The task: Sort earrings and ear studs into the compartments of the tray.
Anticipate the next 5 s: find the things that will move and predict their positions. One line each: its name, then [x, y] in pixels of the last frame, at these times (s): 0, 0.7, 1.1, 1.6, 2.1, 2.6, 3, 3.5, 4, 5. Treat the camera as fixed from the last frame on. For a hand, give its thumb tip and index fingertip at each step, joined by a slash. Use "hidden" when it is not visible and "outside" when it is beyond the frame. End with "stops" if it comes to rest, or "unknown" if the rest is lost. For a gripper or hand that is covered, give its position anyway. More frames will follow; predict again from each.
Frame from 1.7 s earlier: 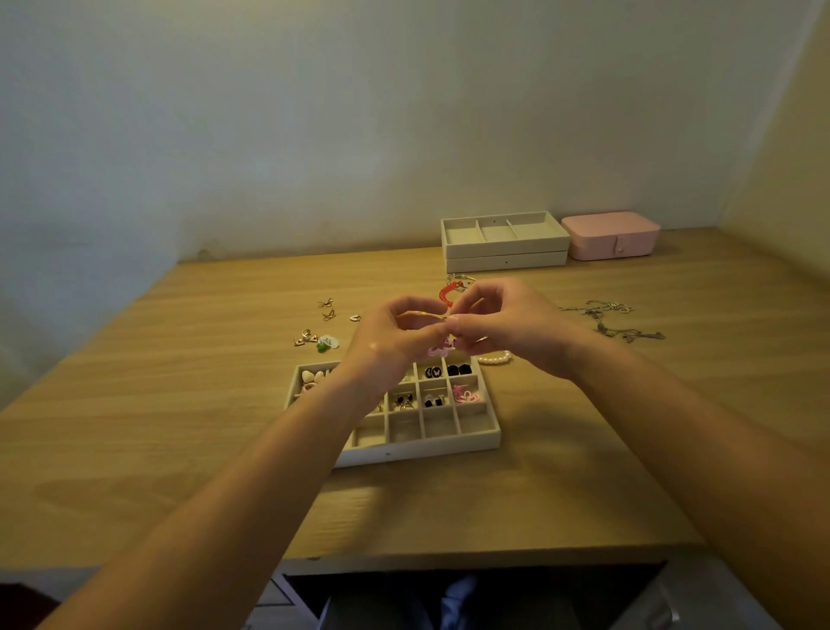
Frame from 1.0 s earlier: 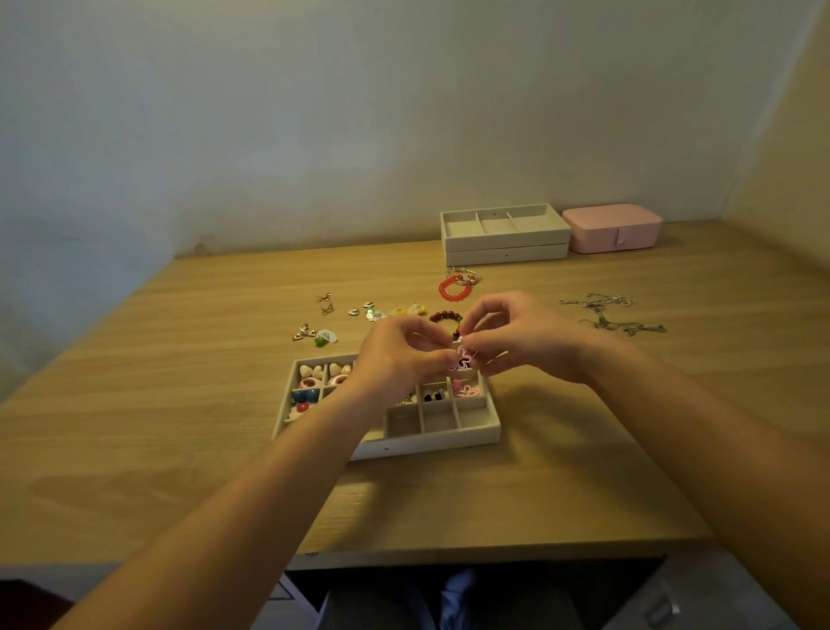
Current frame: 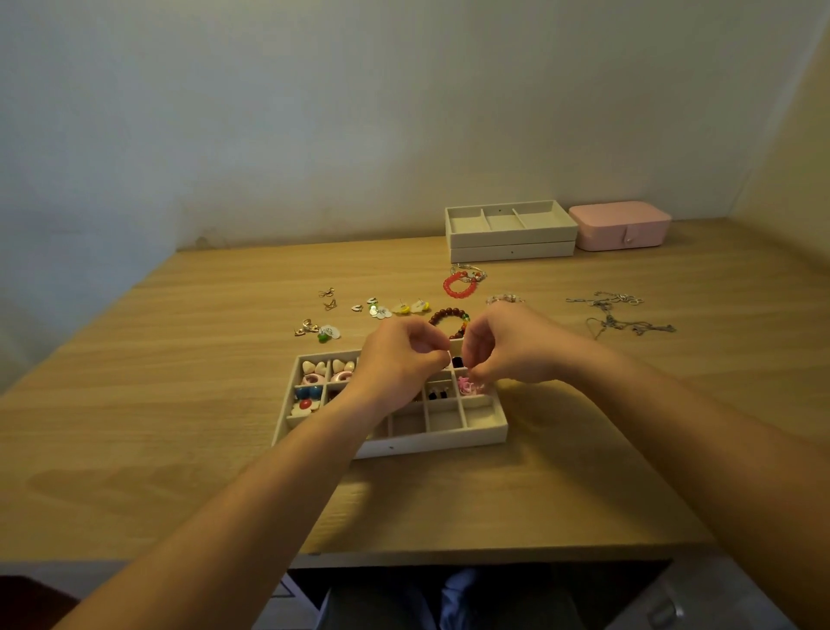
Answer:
green bead earring with white leaf: [328, 334] [328, 334] [328, 334] [328, 334] [328, 334] [328, 334] [328, 334] [328, 334] [330, 333] [337, 313]
left hand: [450, 354]/[452, 344] [445, 361]/[461, 364] [452, 362]/[472, 368] [458, 374]/[479, 383] [445, 361]/[474, 370] [445, 358]/[468, 365] [385, 359]/[403, 362] [309, 325]/[319, 315] [334, 329]/[335, 318] [334, 305]/[333, 301]
right hand: [470, 378]/[462, 368] [463, 373]/[464, 373] [474, 366]/[470, 370] [468, 377]/[472, 369] [489, 358]/[464, 374] [486, 356]/[465, 371] [443, 343]/[440, 337] [360, 308]/[353, 314] [359, 322]/[343, 323] [331, 318]/[338, 309]

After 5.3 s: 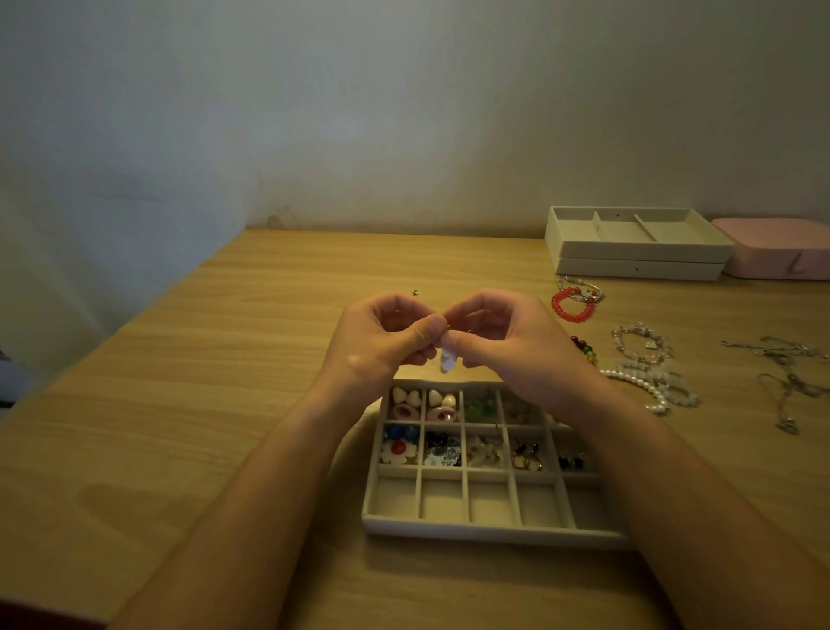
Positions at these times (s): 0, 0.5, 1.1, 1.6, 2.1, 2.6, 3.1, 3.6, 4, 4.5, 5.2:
white compartment tray: [506, 456] [506, 456] [506, 456] [506, 456] [560, 453] [590, 453] [582, 451] stops
green bead earring with white leaf: [447, 355] [458, 342] [463, 321] [461, 331] [458, 431] [475, 497] [472, 494] [470, 498] [470, 498] [470, 501] [472, 507]
left hand: [445, 326]/[439, 320] [438, 322]/[438, 316] [455, 330]/[455, 320] [398, 336]/[400, 344] [423, 451]/[420, 430] [445, 463]/[463, 459] [409, 506]/[463, 509] [411, 499]/[456, 500] [415, 491]/[461, 498] [421, 489]/[468, 492] [441, 474]/[481, 493]
right hand: [441, 338]/[439, 321] [450, 328]/[445, 316] [460, 322]/[462, 309] [462, 330]/[463, 322] [464, 440]/[463, 421] [480, 509]/[478, 487] [471, 492]/[459, 486] [465, 489]/[456, 483] [473, 479]/[458, 484] [466, 481]/[460, 483] [509, 506]/[467, 526]

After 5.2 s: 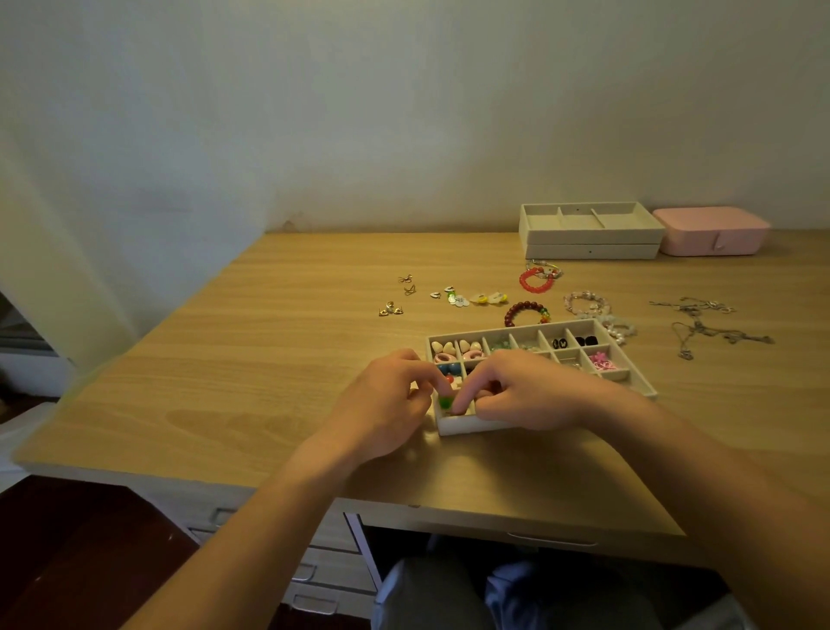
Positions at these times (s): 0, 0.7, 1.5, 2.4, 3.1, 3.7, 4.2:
green bead earring with white leaf: [456, 300] [456, 300] [453, 298] [452, 284] [445, 276] [456, 299] [462, 297]
left hand: [427, 386]/[454, 394] [413, 355]/[438, 361] [418, 281]/[430, 273] [446, 281]/[454, 269] [445, 272]/[445, 271] [462, 292]/[455, 288] [464, 310]/[456, 301]
right hand: [472, 399]/[444, 415] [475, 362]/[455, 372] [447, 292]/[448, 285] [454, 272]/[452, 276] [455, 267]/[451, 266] [447, 285]/[450, 283] [460, 282]/[448, 286]

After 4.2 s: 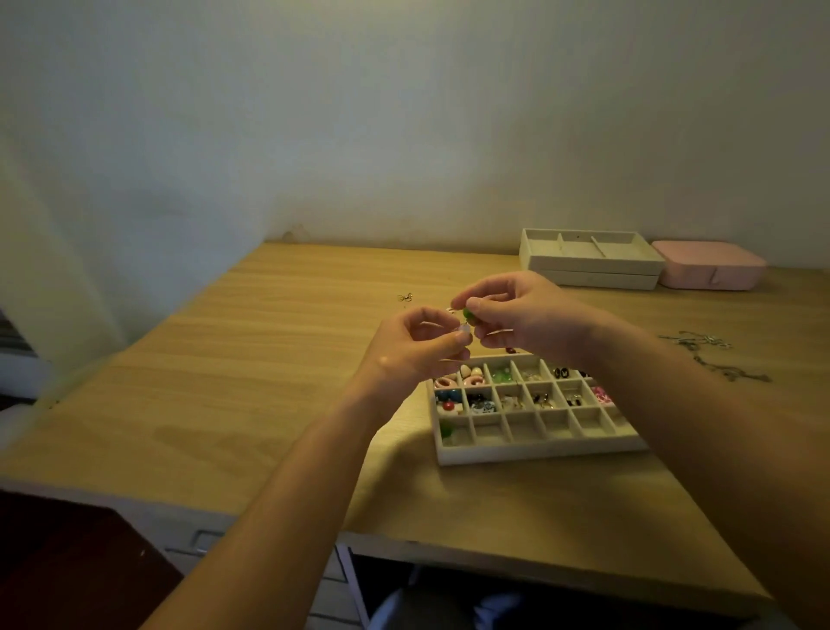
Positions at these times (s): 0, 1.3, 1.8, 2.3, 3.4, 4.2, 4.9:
green bead earring with white leaf: [468, 325] [465, 430] [462, 431] [461, 420] [462, 433] [466, 427] [466, 427]
left hand: [469, 338]/[461, 328] [458, 428]/[468, 428] [429, 425]/[454, 430] [439, 427]/[465, 411] [433, 428]/[445, 431] [422, 427]/[439, 415] [429, 422]/[448, 414]
right hand: [466, 309]/[454, 312] [455, 412]/[453, 417] [448, 412]/[450, 415] [455, 392]/[453, 397] [445, 414]/[447, 415] [450, 396]/[461, 404] [461, 396]/[456, 408]

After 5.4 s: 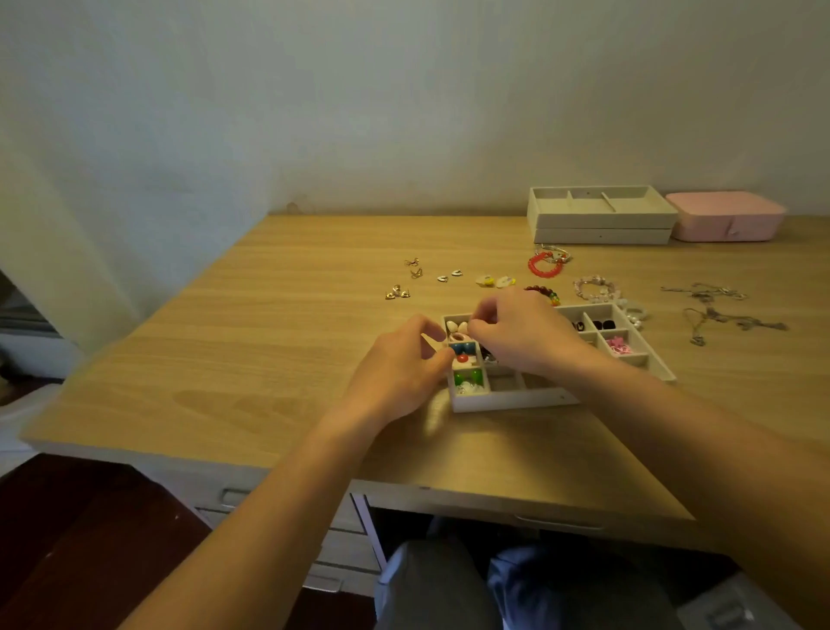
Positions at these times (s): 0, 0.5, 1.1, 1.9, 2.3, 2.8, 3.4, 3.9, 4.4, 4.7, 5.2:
white compartment tray: [550, 356] [550, 356] [550, 356] [550, 356] [550, 356] [542, 355] [534, 348] stops
gold triangle earring: [403, 294] hidden hidden [445, 267] [467, 271] [481, 283] [491, 364] [483, 373] stops
left hand: [451, 347]/[445, 337] [411, 286]/[414, 274] [444, 266]/[448, 261] [440, 263]/[447, 263] [456, 287]/[462, 265] [472, 329]/[482, 306] [459, 308]/[468, 303] [456, 298]/[463, 299] [448, 291]/[463, 288] [454, 338]/[463, 335] [455, 359]/[475, 354]
right hand: [470, 319]/[466, 328] [450, 263]/[438, 268] [458, 270]/[449, 264] [449, 272]/[446, 268] [467, 267]/[464, 264] [479, 282]/[475, 279] [483, 363]/[480, 356] [475, 364]/[472, 360] [492, 345]/[475, 341] [511, 333]/[496, 337] [509, 340]/[493, 333]

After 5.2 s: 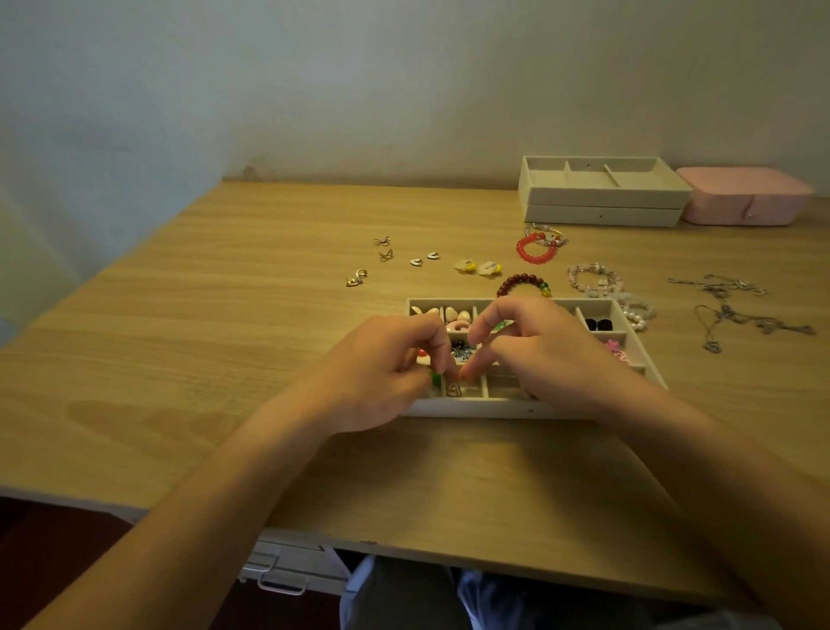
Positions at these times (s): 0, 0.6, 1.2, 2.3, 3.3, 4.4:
gold triangle earring: [353, 282] [356, 283] [358, 284] [443, 290] [463, 358] [469, 388]
left hand: [418, 372]/[442, 368] [341, 291]/[354, 287] [358, 280]/[355, 279] [437, 301]/[455, 292] [466, 366]/[449, 349] [424, 341]/[446, 347]
right hand: [488, 347]/[468, 338] [474, 327]/[454, 325] [444, 248]/[430, 252] [445, 279]/[438, 271] [465, 361]/[459, 356] [469, 352]/[456, 361]

